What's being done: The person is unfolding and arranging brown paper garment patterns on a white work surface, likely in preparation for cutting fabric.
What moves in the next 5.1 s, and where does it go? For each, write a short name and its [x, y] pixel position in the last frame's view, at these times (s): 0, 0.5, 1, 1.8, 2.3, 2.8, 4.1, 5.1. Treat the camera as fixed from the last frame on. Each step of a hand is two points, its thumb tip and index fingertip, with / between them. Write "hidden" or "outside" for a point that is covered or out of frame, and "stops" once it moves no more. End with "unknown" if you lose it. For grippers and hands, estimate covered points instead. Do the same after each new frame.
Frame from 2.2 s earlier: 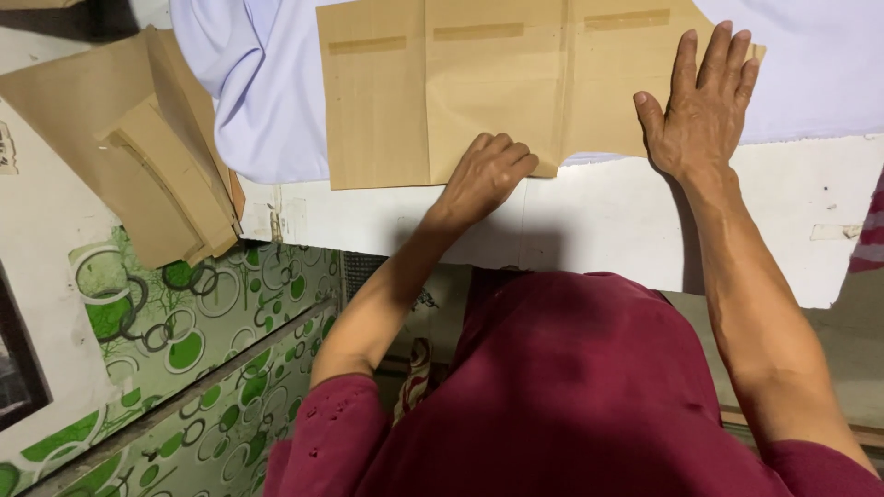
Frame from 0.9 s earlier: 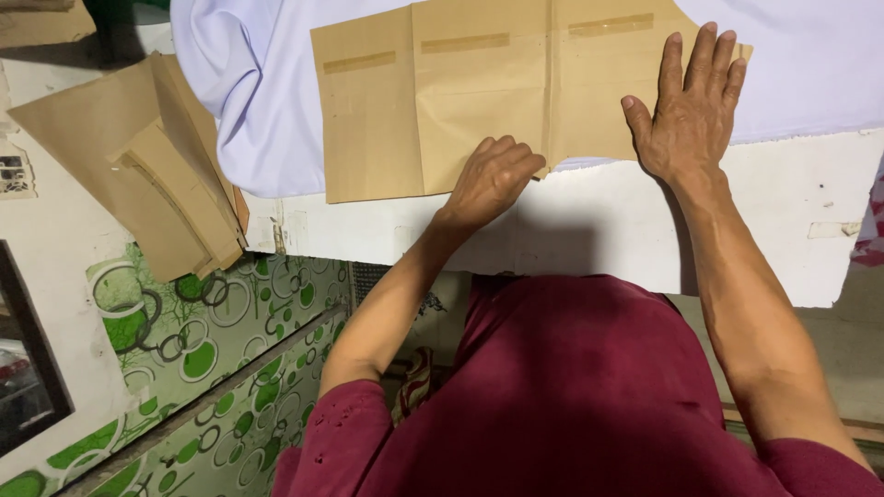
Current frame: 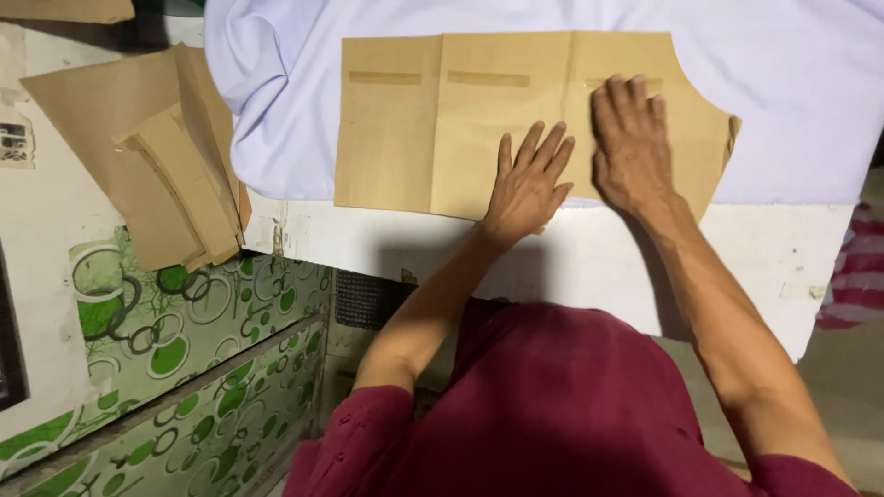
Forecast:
bunch of small taped pattern pieces: [180, 191] [180, 191] [180, 191] [180, 191] [180, 191] [180, 191] [180, 191] [206, 173]
left hand: [570, 185]/[570, 140] [505, 141]/[482, 102] [392, 137]/[361, 110] [363, 159]/[329, 132] [352, 164]/[315, 140] [451, 155]/[448, 111] [185, 224]/[135, 236] [190, 222]/[170, 224]
right hand: [602, 151]/[600, 90] [556, 139]/[567, 88] [549, 146]/[567, 88] [542, 153]/[570, 89] [504, 150]/[550, 89] [496, 147]/[537, 96] [239, 240]/[229, 223] [228, 170]/[237, 167]

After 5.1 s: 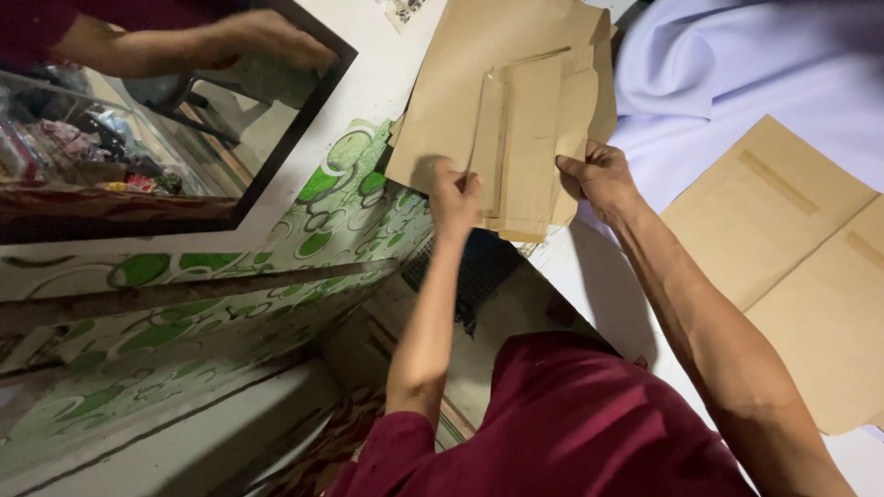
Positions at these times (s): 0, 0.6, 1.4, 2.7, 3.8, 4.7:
bunch of small taped pattern pieces: [532, 145] [541, 151] [538, 141] [578, 172] [831, 302] [590, 251]
brown envelope marked B/S S-M: [477, 76] [477, 76] [477, 76] hidden [531, 152] [560, 174]
left hand: [480, 176]/[453, 160] [533, 167]/[483, 138] [569, 193]/[515, 152] [500, 190]/[498, 183] [469, 178]/[440, 179] [469, 104]/[433, 78]
right hand: [554, 157]/[562, 159] [558, 160]/[560, 166] [561, 160]/[550, 176] [607, 197]/[618, 195] [867, 330]/outside [644, 313]/[670, 264]

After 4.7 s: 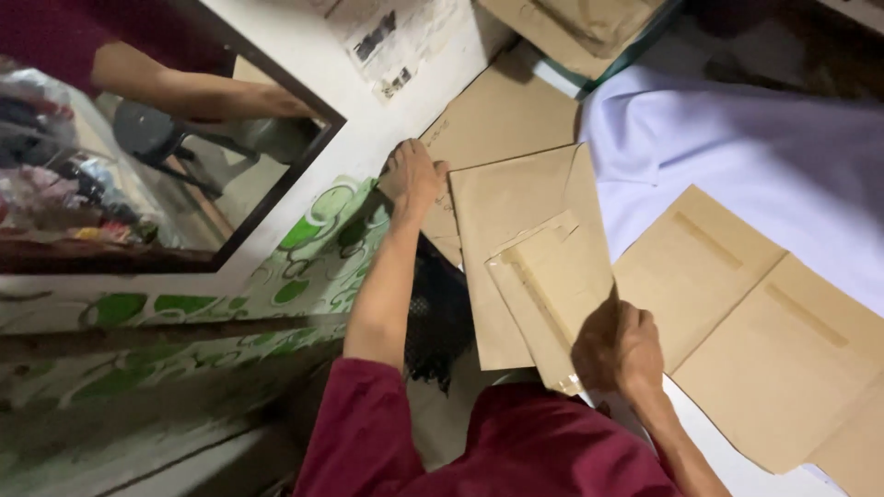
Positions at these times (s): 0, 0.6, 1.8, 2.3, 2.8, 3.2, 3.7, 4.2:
brown envelope marked B/S S-M: [525, 228] [524, 223] [525, 228] [546, 216] [525, 222] stops
stack of brown envelopes marked 6-25-25: [490, 131] [503, 127] [502, 138] [509, 147] [495, 140] [502, 146] [492, 151] [494, 187]
left hand: [443, 164]/[413, 142] [455, 180]/[416, 149] [464, 180]/[456, 166] [498, 201]/[490, 172] [453, 187]/[438, 171] [461, 186]/[461, 179] [424, 229]/[390, 240] [505, 309]/[503, 305]
right hand: [604, 356]/[624, 309] [591, 346]/[624, 307] [592, 348]/[623, 310] [604, 354]/[623, 309] [592, 343]/[624, 310] [593, 345]/[627, 313] [598, 345]/[633, 318] [569, 327]/[591, 311]

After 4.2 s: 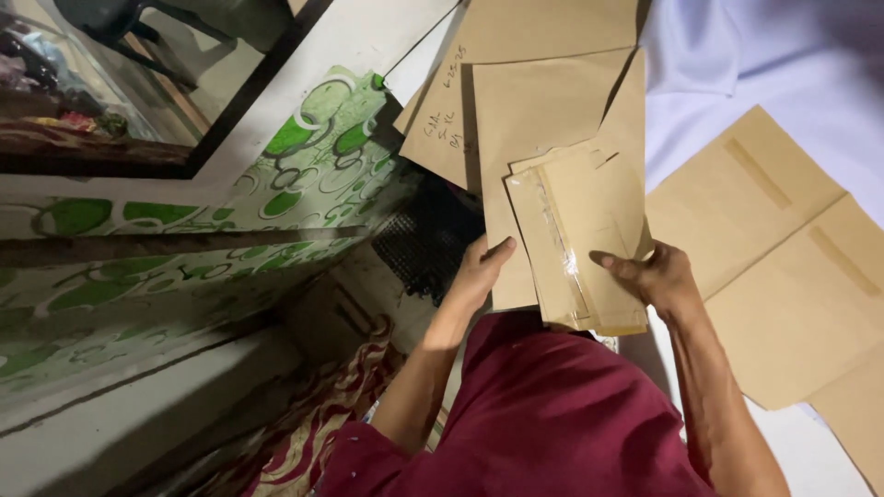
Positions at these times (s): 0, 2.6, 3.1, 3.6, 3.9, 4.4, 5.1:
bunch of small taped pattern pieces: [580, 235] hidden outside [846, 316] [757, 274] [747, 263] [747, 263]
brown envelope marked B/S S-M: [552, 138] [746, 243] [764, 263] [723, 258] [661, 261] stops
stack of brown envelopes marked 6-25-25: [511, 48] [511, 48] [511, 48] [511, 48] [511, 48] [533, 85] [521, 76]
left hand: [518, 237]/[514, 232] [642, 204]/[618, 156] [689, 191]/[665, 187] [643, 308]/[642, 333] [537, 227]/[541, 222] [476, 83]/[430, 71] [471, 104]/[453, 78]

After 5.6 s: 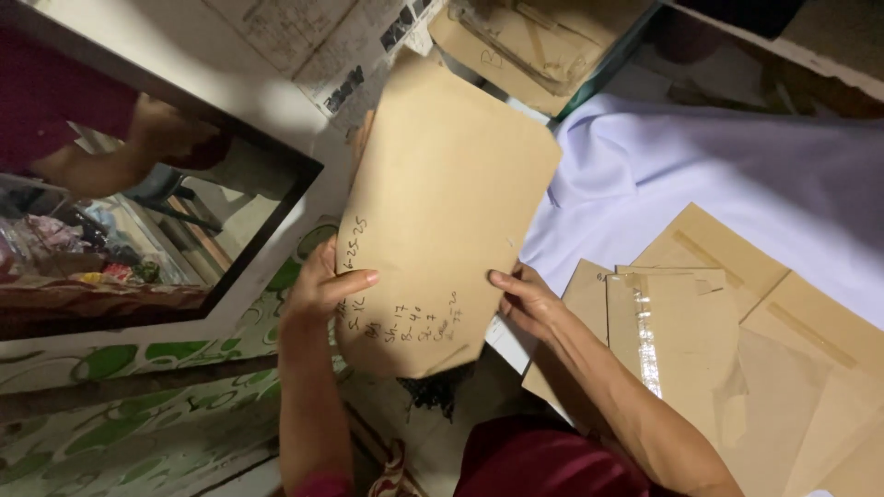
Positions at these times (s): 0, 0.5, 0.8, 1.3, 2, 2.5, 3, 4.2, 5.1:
bunch of small taped pattern pieces: [670, 345] [670, 345] [670, 345] [670, 345] [670, 345] [670, 345] [670, 345] [735, 386] [730, 376]
brown envelope marked B/S S-M: [587, 331] [587, 331] [587, 331] [587, 331] [587, 331] [587, 331] [587, 331] [771, 432] [792, 441]
stack of brown envelopes marked 6-25-25: [442, 221] [520, 172] [536, 153] [543, 202] [494, 50] [540, 94] stops
left hand: [393, 276]/[380, 252] [444, 215]/[436, 164] [478, 153]/[480, 108] [509, 97]/[510, 72] [564, 85]/[565, 88] [553, 178]/[513, 150] [528, 205]/[528, 188] [603, 357]/[601, 332] [611, 370]/[613, 353]
right hand: [488, 269]/[485, 264] [544, 218]/[553, 211] [593, 158]/[600, 150] [622, 99]/[621, 97] [640, 55]/[648, 57] [827, 392]/[851, 383] [833, 491]/[871, 492] [789, 494]/[800, 474] [706, 429]/[793, 417]

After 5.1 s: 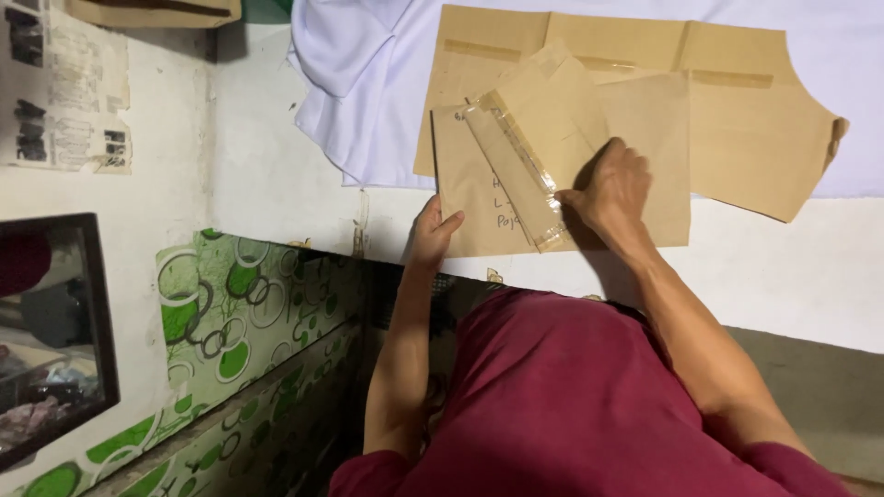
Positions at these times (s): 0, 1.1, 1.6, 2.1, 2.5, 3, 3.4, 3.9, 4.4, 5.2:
bunch of small taped pattern pieces: [541, 145] [707, 151] [686, 143] [662, 133] [616, 135] [605, 129] [579, 130] [574, 145] stops
brown envelope marked B/S S-M: [559, 166] [290, 34] [117, 23] outside outside outside outside outside outside outside
left hand: [462, 208]/[459, 192] [272, 143]/[261, 125] [194, 112]/[194, 105] [125, 24]/outside [165, 37]/[173, 33] [425, 125]/[425, 139] [530, 150]/[530, 158] [436, 155]/[436, 171] [202, 36]/[221, 34] [182, 33]/[181, 22]
right hand: [563, 202]/[617, 144] [733, 202]/[722, 187] unknown

